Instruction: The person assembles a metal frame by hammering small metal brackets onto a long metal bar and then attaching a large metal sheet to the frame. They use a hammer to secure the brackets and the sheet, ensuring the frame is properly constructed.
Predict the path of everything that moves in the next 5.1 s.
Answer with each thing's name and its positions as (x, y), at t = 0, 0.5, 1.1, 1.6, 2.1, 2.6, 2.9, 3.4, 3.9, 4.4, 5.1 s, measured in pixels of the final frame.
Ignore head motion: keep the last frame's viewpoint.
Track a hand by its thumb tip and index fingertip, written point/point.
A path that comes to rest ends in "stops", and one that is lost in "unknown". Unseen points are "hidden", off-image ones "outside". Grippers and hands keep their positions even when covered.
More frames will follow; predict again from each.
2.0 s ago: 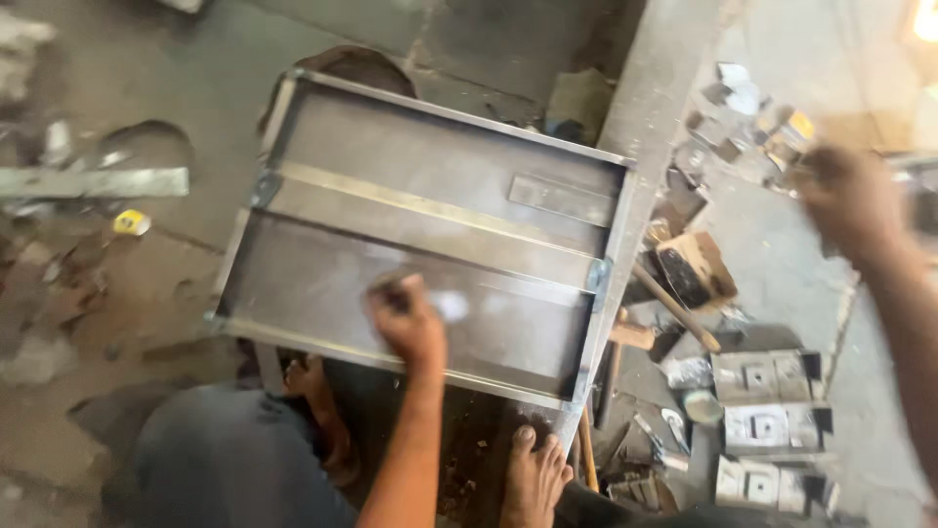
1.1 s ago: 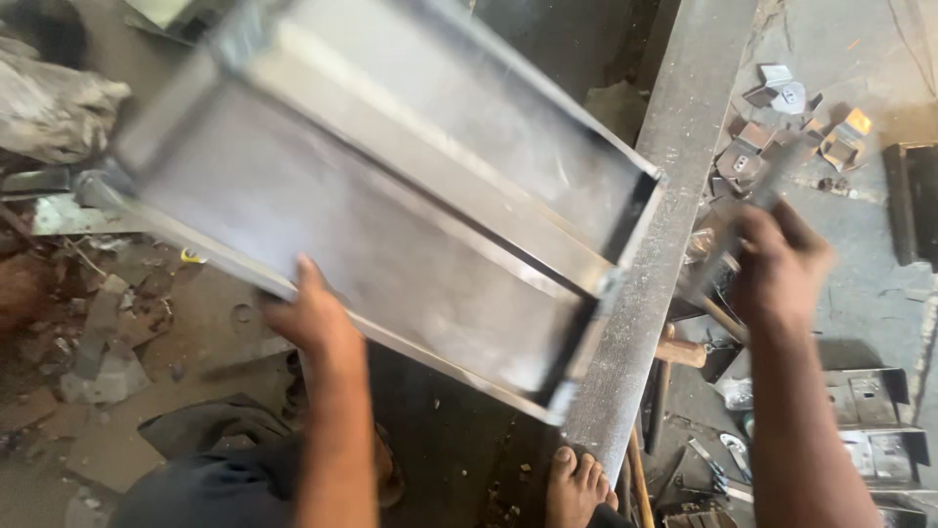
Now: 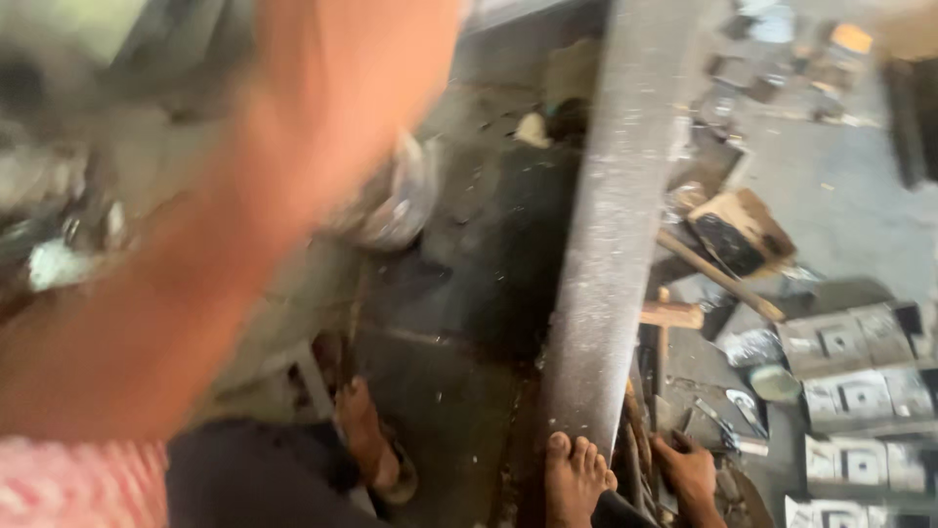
large sheet metal panel: (220, 29) (455, 163) (470, 173) (558, 185) (532, 187) (532, 200) (527, 189) (542, 191) (558, 190) (466, 186) (430, 197)
short flat metal bar: (664, 425) (637, 420) (636, 391) (636, 388) (650, 401) stops
wooden mallet: (667, 323) (667, 323) (667, 323) (667, 323) (667, 323) (667, 323) (667, 323) (667, 323) (663, 328) (665, 301) (892, 275)
small dark metal strip: hidden hidden hidden (713, 431) (700, 400) (688, 372) (682, 356) (627, 346) hidden hidden hidden
left hand: (423, 159)/(432, 114) (499, 298)/(517, 284) (495, 324)/(524, 322) (600, 358)/(609, 344) (534, 325)/(552, 259) (518, 320)/(547, 290) (532, 326)/(562, 291) (532, 334)/(570, 289) (568, 340)/(587, 283) (593, 179)/(584, 147) (577, 174)/(565, 146)
right hand: (638, 434)/(658, 433) (622, 435)/(651, 423) (613, 401)/(643, 377) (631, 394)/(643, 382) (679, 374)/(680, 380) (665, 365)/(661, 370) (668, 362)/(679, 348) (637, 358)/(645, 344) (666, 376)/(692, 371) (657, 363)/(655, 367) (732, 262)/(710, 280)

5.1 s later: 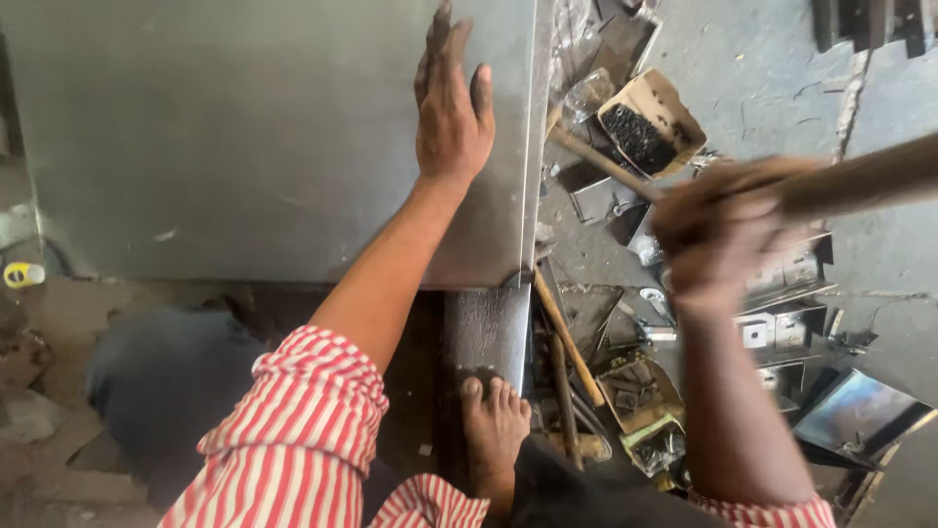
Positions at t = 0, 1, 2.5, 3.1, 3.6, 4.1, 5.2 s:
large sheet metal panel: (278, 125) (288, 128) (465, 159) (394, 157) (374, 140) (359, 122) (367, 105)
wooden mallet: (872, 176) (843, 323) (598, 246) stops
long flat metal file: hidden hidden hidden (587, 346) (620, 200) (623, 164) (629, 236)
left hand: (488, 66)/(467, 23) (476, 55)/(439, 33) (512, 231)/(517, 183) (549, 3)/(502, 22) (542, 8)/(504, 43) (526, 20)/(494, 61) (549, 22)/(519, 67)
right hand: (693, 191)/(663, 210) (641, 334)/(635, 312) (550, 348)/(553, 349) (596, 380)/(599, 373) (647, 260)/(662, 229) (637, 191)/(641, 152) (636, 227)/(621, 219)

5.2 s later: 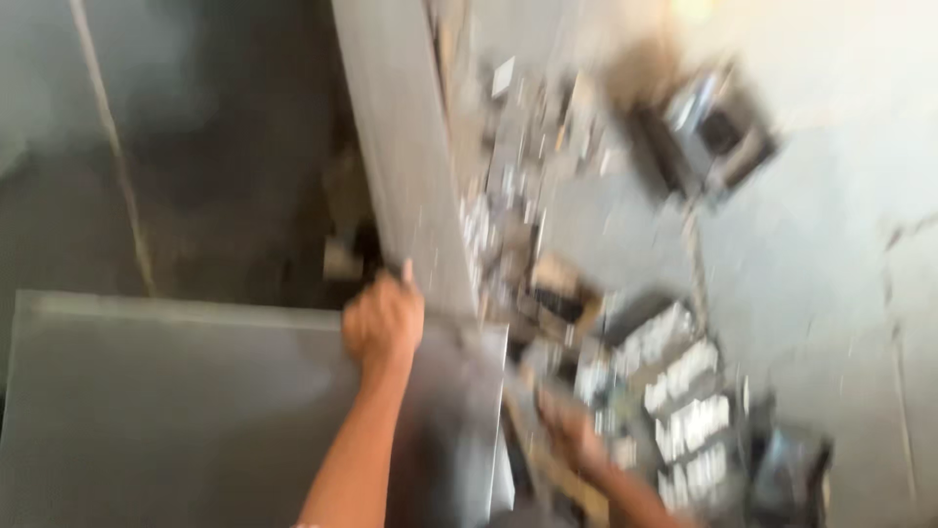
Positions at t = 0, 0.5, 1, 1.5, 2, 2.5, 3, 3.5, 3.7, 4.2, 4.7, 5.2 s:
large sheet metal panel: (249, 440) (251, 413) (263, 453) (268, 466) (270, 472) (257, 438) (252, 427) (274, 416) (265, 439) (268, 428) (273, 432) (264, 446)
long flat metal file: (539, 389) (555, 317) (560, 356) (567, 356) (543, 358) (539, 364) (565, 384) (535, 359) (522, 348) (532, 381) (507, 312) (544, 237)
left hand: (410, 268)/(395, 300) (413, 286)/(390, 313) (427, 260)/(383, 268) (431, 273)/(390, 285) (434, 272)/(396, 292) (419, 272)/(393, 298) (413, 270)/(381, 294) (417, 262)/(402, 281) (420, 250)/(393, 274) (411, 258)/(385, 279) (415, 247)/(389, 269) (407, 250)/(384, 276)
right hand: (542, 381)/(527, 372) (564, 358)/(559, 332) (605, 378)/(587, 368) (615, 345)/(626, 364) (543, 349)/(549, 355) (540, 367)/(530, 337) (561, 383)/(554, 398) (550, 383)/(539, 411) (523, 343)/(504, 359) (535, 344)/(519, 355) (527, 342)/(522, 381) (523, 307)/(533, 319)

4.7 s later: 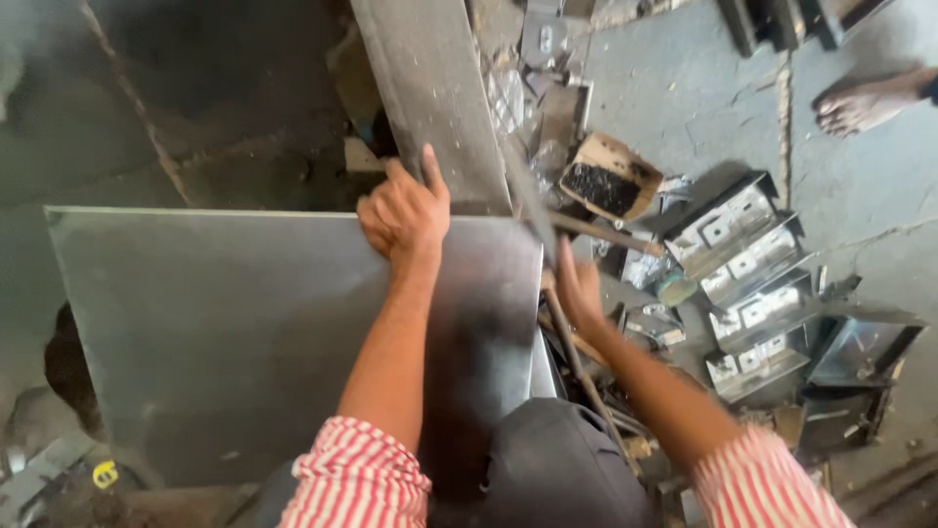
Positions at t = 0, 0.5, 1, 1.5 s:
large sheet metal panel: (300, 345) (295, 357) (256, 437) (259, 468)
long flat metal file: (535, 205) (574, 108) (621, 436) (621, 436)
left hand: (421, 138)/(397, 168) (412, 142)/(393, 176) (384, 216)/(336, 198) (376, 378)/(330, 368)
right hand: (563, 238)/(558, 281) (556, 201)/(569, 213) (646, 338)/(690, 306) outside

